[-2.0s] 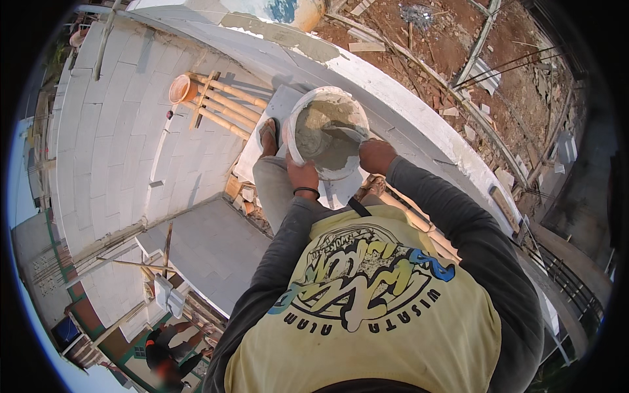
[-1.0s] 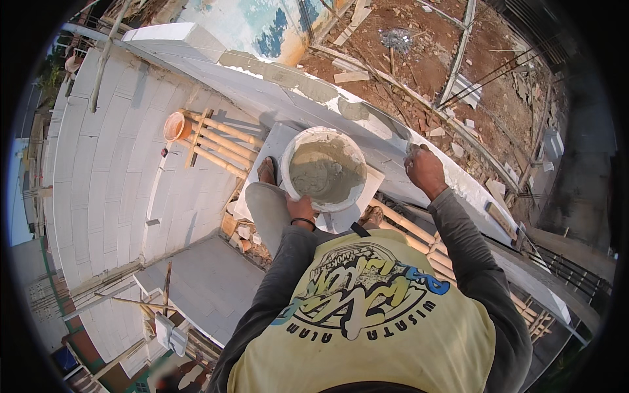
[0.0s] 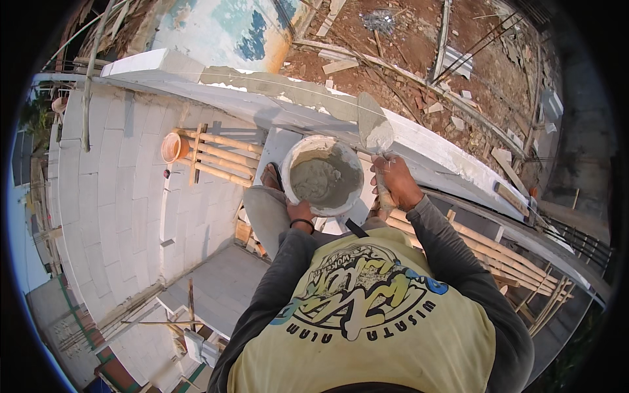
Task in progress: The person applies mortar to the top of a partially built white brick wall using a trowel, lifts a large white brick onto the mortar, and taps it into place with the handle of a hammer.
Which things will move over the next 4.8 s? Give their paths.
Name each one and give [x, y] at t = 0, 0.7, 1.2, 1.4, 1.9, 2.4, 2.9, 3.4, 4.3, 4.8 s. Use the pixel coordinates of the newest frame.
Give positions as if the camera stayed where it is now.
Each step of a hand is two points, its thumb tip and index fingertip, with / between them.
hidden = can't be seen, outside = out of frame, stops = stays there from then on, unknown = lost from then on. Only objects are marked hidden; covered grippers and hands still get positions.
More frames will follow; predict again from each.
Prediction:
white mortar bucket: [322, 176] [334, 181] [335, 184] [327, 180] [309, 162] [321, 164] [335, 167] [308, 164] [283, 157] [271, 151]
wooden-handled trowel: [378, 147] [418, 172] [390, 152] [406, 160] [336, 165] [343, 180] [349, 191] [325, 154] [272, 106] [286, 172]
left hand: [305, 199]/[296, 190] [322, 207]/[311, 197] [321, 207]/[312, 200] [315, 203]/[306, 198] [300, 191]/[284, 181] [309, 193]/[291, 181] [319, 195]/[301, 182] [305, 189]/[294, 183] [281, 183]/[269, 178] [268, 182]/[249, 174]
right hand: [371, 158]/[370, 164] [422, 184]/[419, 189] [388, 169]/[393, 164] [405, 177]/[407, 175] [354, 179]/[358, 175] [351, 191]/[358, 187] [353, 199]/[362, 196] [337, 158]/[334, 165] [275, 114]/[283, 118] [297, 179]/[303, 177]

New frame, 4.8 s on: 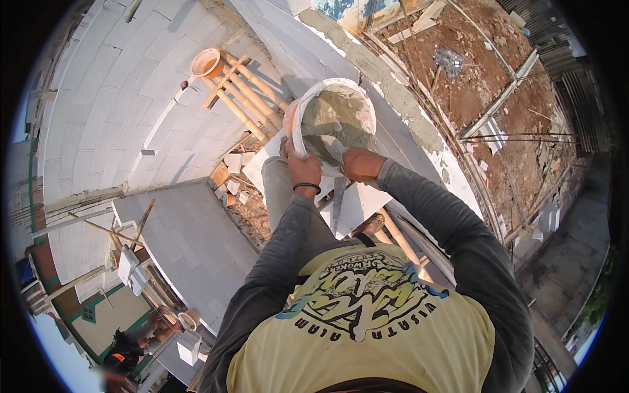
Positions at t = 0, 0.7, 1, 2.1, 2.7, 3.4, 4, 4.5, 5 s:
white mortar bucket: [332, 126] [325, 112] [325, 101] [300, 93] [273, 118] [281, 115] [305, 121] [256, 125] [219, 156]
wooden-handled trowel: [336, 154] [365, 102] outside outside [292, 41] [321, 122] [319, 144] [316, 37] [236, 33]
left hand: [311, 152]/[296, 135] [305, 142]/[292, 130] [311, 129]/[297, 119] [297, 122]/[283, 115] [273, 147]/[260, 143] [269, 148]/[252, 137] [285, 152]/[275, 142] [248, 158]/[237, 150] [229, 181]/[219, 174]
right hand: [343, 167]/[349, 168] [376, 129]/[378, 121] [389, 2]/[395, 1] outside [290, 36]/[291, 42] [331, 131]/[333, 127] [331, 153]/[335, 158] [291, 52]/[297, 48] [206, 36]/[230, 35]

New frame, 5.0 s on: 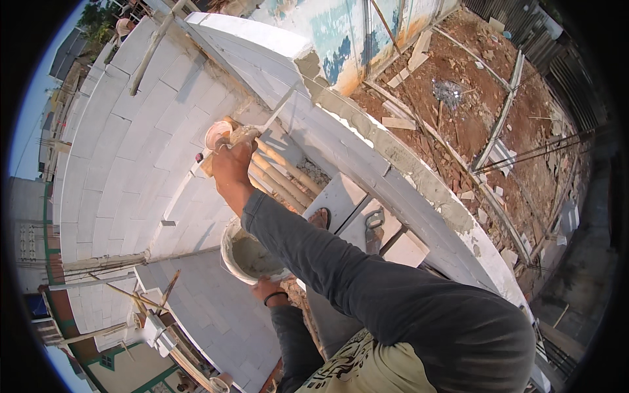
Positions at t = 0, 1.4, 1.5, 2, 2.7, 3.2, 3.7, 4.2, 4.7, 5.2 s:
white mortar bucket: [254, 253] [275, 256] [274, 255] [270, 258] [317, 198] [293, 184] [275, 192] [280, 194] [322, 193] [334, 216]
wooden-handled trowel: [258, 133] [294, 100] [284, 90] [246, 82] [316, 17] [312, 162] [287, 191] [291, 192] [335, 191] [342, 209]
left hand: [267, 277]/[255, 269] [274, 285]/[261, 276] [277, 287]/[262, 278] [276, 292]/[267, 288] [320, 233]/[306, 224] [300, 211]/[291, 206] [280, 220]/[277, 219] [282, 223]/[280, 221] [316, 216]/[312, 212] [322, 234]/[320, 235]
right hand: [226, 138]/[251, 135] [270, 98]/[272, 100] [257, 91]/[264, 93] [216, 92]/[228, 93] outside [320, 164]/[323, 152] [307, 185]/[308, 179] [365, 216]/[366, 214] [401, 256]/[400, 254] [394, 267]/[393, 268]

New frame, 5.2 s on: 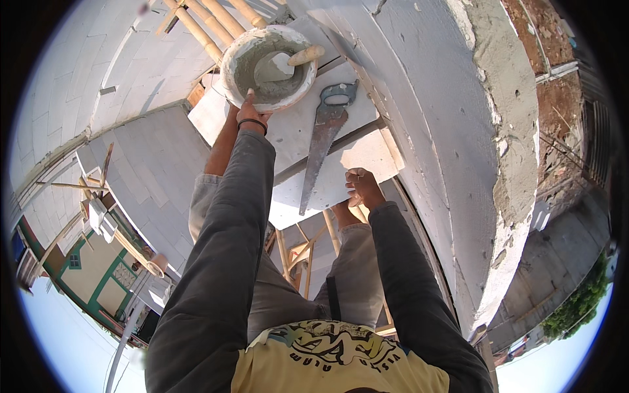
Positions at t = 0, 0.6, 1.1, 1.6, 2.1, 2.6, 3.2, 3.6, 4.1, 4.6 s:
rusty hand saw: [325, 133] [327, 129] [297, 120] stops
large white brick: [332, 179] [332, 179] [332, 179] [325, 180] [329, 184] [329, 188] [318, 184] [325, 193] [354, 230] [379, 385]
left hand: [249, 96]/[251, 97] [313, 163]/[298, 161] [277, 151]/[266, 146] [256, 212]/[259, 223] [248, 204]/[253, 206] [254, 174]/[242, 183] [298, 206]/[296, 187] [304, 204]/[303, 194] [342, 225]/[353, 212] [319, 284]/[371, 264]
right hand: [350, 174]/[349, 174] [346, 149]/[345, 152] [343, 163]/[344, 162] [388, 138]/[390, 137] [392, 153]/[396, 152] [399, 170]/[404, 172] [371, 186]/[373, 164] [370, 203]/[365, 186] [396, 266]/[406, 247] [404, 337]/[447, 318]

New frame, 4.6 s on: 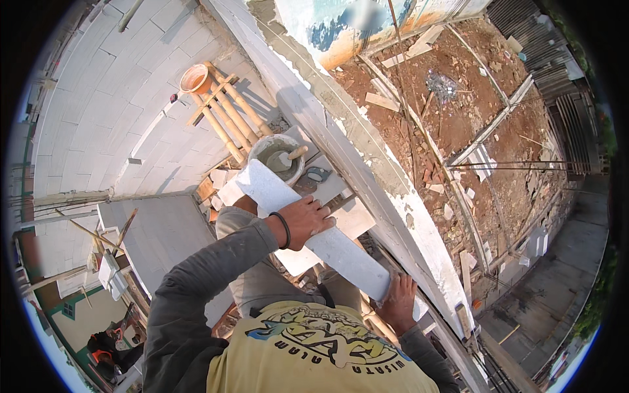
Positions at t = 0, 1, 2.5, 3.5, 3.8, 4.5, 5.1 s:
large white brick: [329, 239] [403, 96] [345, 93] [339, 94] [344, 93] [358, 105] [334, 102]
left hand: [307, 231]/[327, 220] [317, 23]/[378, 3] [293, 34]/[341, 15] [299, 42]/[343, 27] [300, 46]/[347, 31] [295, 32]/[333, 10] [319, 78]/[296, 87]
right hand: [375, 297]/[395, 268] [453, 154]/[488, 105] [380, 137]/[426, 96] [378, 141]/[419, 106] [377, 143]/[419, 106] [381, 135]/[410, 93] [383, 131]/[404, 91]

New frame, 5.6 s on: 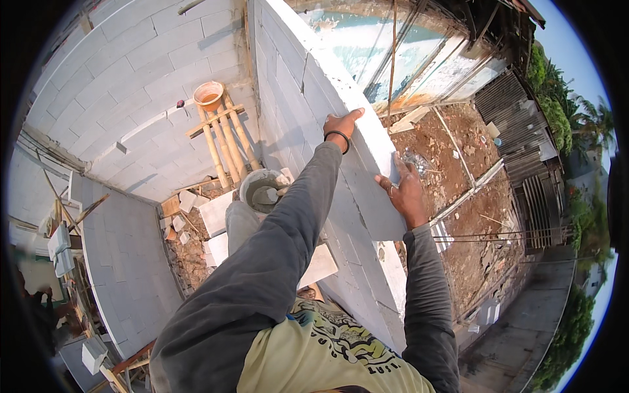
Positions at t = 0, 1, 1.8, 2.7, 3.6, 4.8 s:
large white brick: [362, 147] [376, 175] [371, 158] [377, 168] [359, 124] [351, 128]
left hand: [363, 110]/[336, 119] [359, 107]/[344, 104] [352, 109]/[337, 117] [354, 111]/[333, 116] stops
right hand: [379, 177]/[400, 153] [423, 232]/[433, 225] [450, 194]/[436, 199] [398, 208]/[402, 172] [335, 22]/[344, 38] [332, 31]/[342, 45]

